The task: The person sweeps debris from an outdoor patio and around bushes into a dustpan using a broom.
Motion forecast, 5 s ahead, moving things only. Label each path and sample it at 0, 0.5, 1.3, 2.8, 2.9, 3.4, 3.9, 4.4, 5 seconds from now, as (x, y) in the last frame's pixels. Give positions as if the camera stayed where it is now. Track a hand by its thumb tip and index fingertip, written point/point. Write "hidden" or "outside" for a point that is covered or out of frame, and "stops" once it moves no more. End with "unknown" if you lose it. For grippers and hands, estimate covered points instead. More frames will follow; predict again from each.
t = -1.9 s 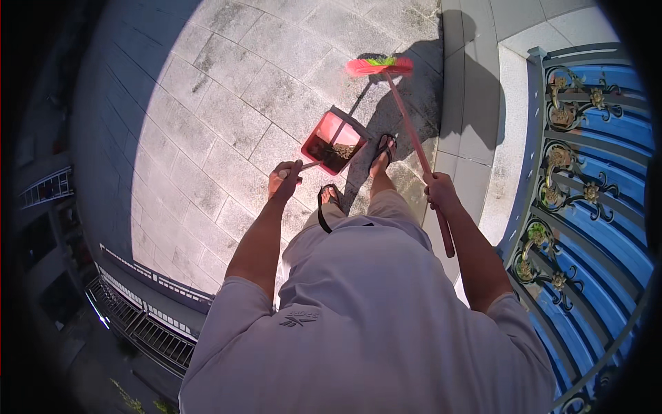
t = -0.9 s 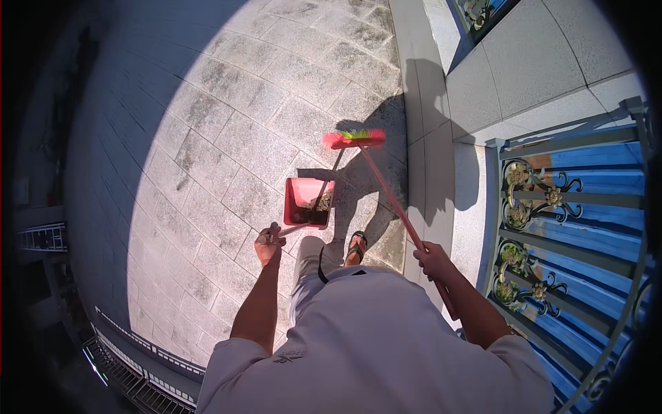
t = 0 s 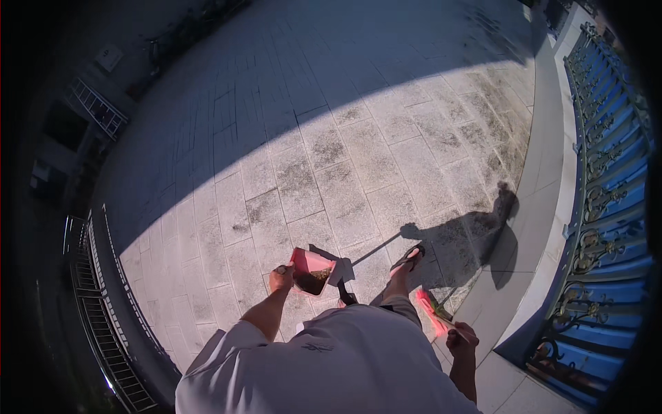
pink broom with green bristles: (442, 320) (491, 173) (482, 80) (444, 36) (437, 31) (406, 8) outside outside (256, 18)
pink long-handled dustpan: (311, 271) (362, 150) (436, 64) (368, 22) (362, 18) (344, 16) (315, 15) (277, 13) (253, 28)
left hand: (295, 261)/(294, 270) (346, 155)/(346, 166) (426, 67)/(424, 69) (368, 23)/(366, 27) (361, 18)/(360, 22) (338, 16)/(341, 20) (308, 16)/(311, 19) (272, 13)/(275, 16) (254, 27)/(256, 29)
right hand: (462, 325)/(456, 328) (511, 184)/(508, 188) (490, 91)/(489, 96) (452, 39)/(452, 39) (447, 32)/(448, 31) (405, 7)/(406, 7) outside outside (265, 11)/(264, 13)

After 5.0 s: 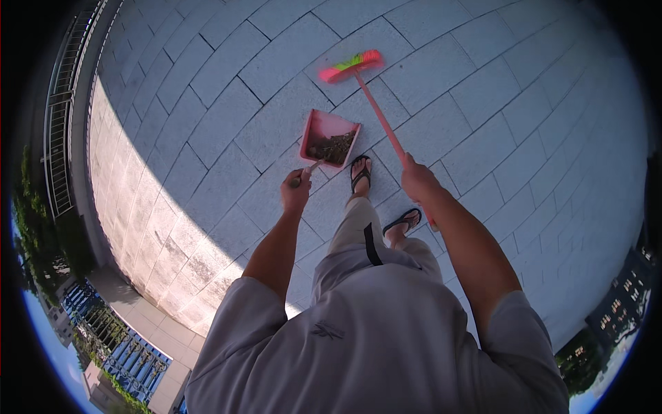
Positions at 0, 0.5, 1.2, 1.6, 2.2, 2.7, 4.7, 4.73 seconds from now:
pink broom with green bristles: (386, 126) (396, 137) (524, 167) (560, 241) (549, 265) (557, 268) (637, 160) (638, 160)
pink long-handled dustpan: (329, 140) (330, 125) (418, 100) (515, 102) (582, 165) (607, 189) (633, 139) (633, 139)
left hand: (311, 166)/(311, 170) (312, 156)/(308, 161) (409, 83)/(396, 92) (513, 72)/(500, 74) (599, 136)/(591, 131) (621, 165)/(616, 162) (634, 138)/(632, 137) (634, 138)/(632, 137)
right hand: (413, 174)/(415, 157) (439, 219)/(439, 204) (514, 259)/(515, 250) (548, 253)/(541, 255) (546, 260)/(540, 260) (554, 273)/(550, 274) (642, 175)/(639, 174) (643, 176)/(640, 176)

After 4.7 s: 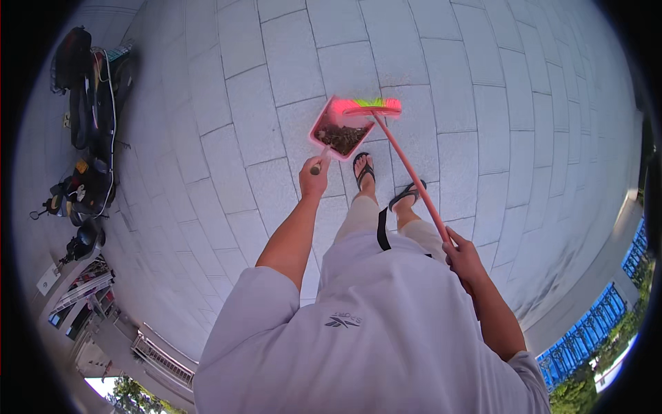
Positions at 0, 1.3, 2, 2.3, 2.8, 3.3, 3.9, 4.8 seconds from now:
pink broom with green bristles: (410, 171) (536, 95) (594, 71) (586, 29) hidden outside hidden hidden
pink long-handled dustpan: (340, 129) (383, 69) outside outside outside outside outside outside
left hand: (327, 158)/(322, 161) (333, 75)/(332, 87) outside outside outside outside outside outside
right hand: (444, 245)/(446, 230) (557, 155)/(546, 151) (603, 80)/(605, 82) (598, 45)/(600, 46) unknown

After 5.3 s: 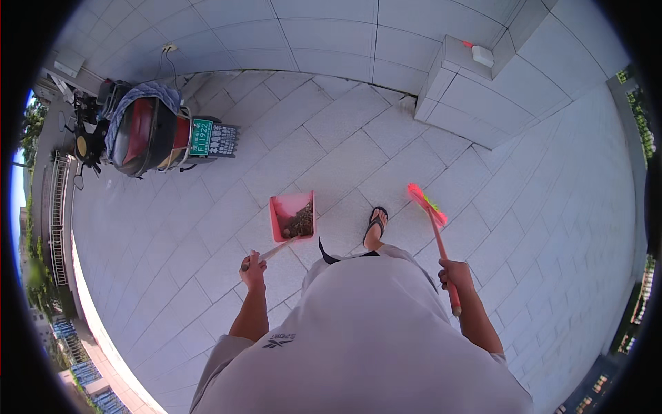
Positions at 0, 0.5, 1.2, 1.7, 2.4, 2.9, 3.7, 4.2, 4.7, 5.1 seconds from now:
pink broom with green bristles: (439, 240) (351, 88) (278, 61) (307, 61) (287, 51) (349, 64) (362, 71) (369, 69) (383, 76) (347, 64)
pink long-handled dustpan: (293, 217) (277, 142) (258, 109) (275, 118) (277, 103) (275, 108) (289, 88) (298, 70) (302, 47) (310, 38)
left hand: (251, 251)/(256, 254) (252, 171)/(257, 179) (236, 144)/(239, 150) (241, 145)/(244, 154) (242, 134)/(246, 142) (243, 134)/(245, 143) (248, 110)/(250, 117) (252, 76)/(251, 84) (267, 51)/(265, 53) (290, 40)/(288, 41)
right hand: (439, 261)/(439, 270) (380, 110)/(379, 115) (305, 70)/(309, 74) (338, 74)/(337, 76) (314, 61)/(315, 65) (384, 78)/(386, 81) (398, 92)/(400, 95) (401, 94)/(403, 97) (401, 110)/(408, 114) (332, 72)/(337, 81)

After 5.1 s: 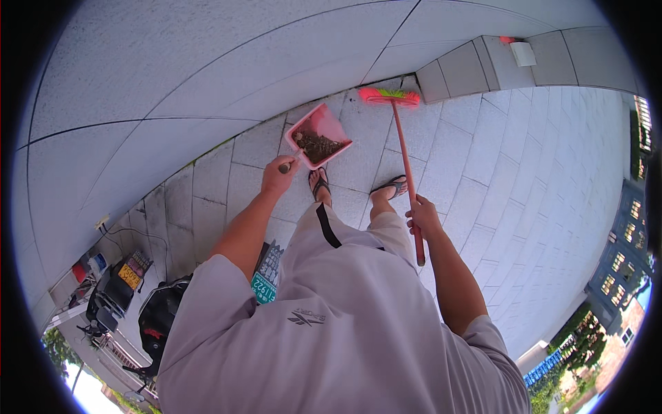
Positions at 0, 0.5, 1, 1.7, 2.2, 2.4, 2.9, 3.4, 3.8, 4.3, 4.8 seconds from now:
pink broom with green bristles: (405, 162) (371, 192) (386, 173) (390, 177) (336, 190) (382, 197) (377, 193) (338, 203) (319, 223) (318, 211) (416, 226)
pink long-handled dustpan: (318, 137) (316, 128) (308, 138) (296, 140) (289, 148) (288, 149) (292, 160) (274, 163) (271, 169) (270, 168) (298, 186)
left hand: (297, 162)/(292, 161) (304, 142)/(297, 142) (286, 153)/(280, 153) (264, 156)/(260, 157) (262, 156)/(257, 157) (262, 168)/(257, 169) (252, 176)/(252, 179) (238, 171)/(237, 175) (232, 173)/(232, 175) (231, 175)/(229, 178) (273, 219)/(270, 218)
right hand: (413, 201)/(413, 196) (384, 246)/(387, 239) (381, 205)/(381, 200) (389, 215)/(391, 207) (367, 259)/(370, 243) (400, 255)/(401, 243) (374, 221)/(372, 226) (339, 233)/(343, 234) (356, 267)/(356, 252) (337, 243)/(338, 236) (434, 273)/(431, 260)

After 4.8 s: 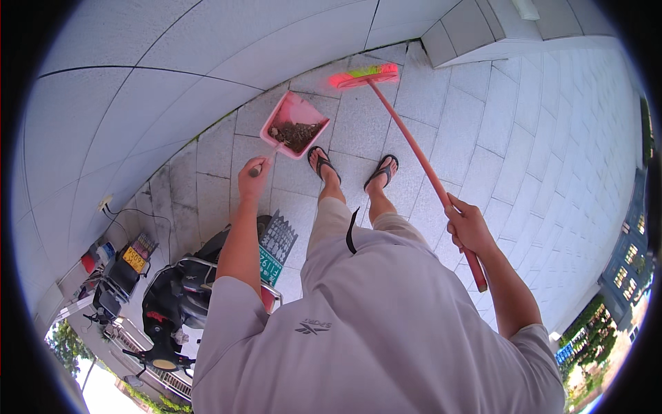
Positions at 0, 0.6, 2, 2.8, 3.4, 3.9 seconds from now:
pink broom with green bristles: (420, 155) (437, 161) (465, 218) (528, 305) (535, 323) (581, 312)
pink long-handled dustpan: (294, 126) (371, 142) (363, 164) (520, 188) (581, 223) (591, 240)
left hand: (267, 161)/(264, 160) (364, 176)/(359, 174) (350, 176)/(343, 177) (529, 167)/(520, 166) (591, 207)/(588, 204) (603, 224)/(601, 221)
right hand: (444, 211)/(442, 200) (442, 196)/(443, 189) (473, 277)/(465, 280) (518, 308)/(515, 310) (535, 324)/(534, 325) (581, 310)/(581, 310)

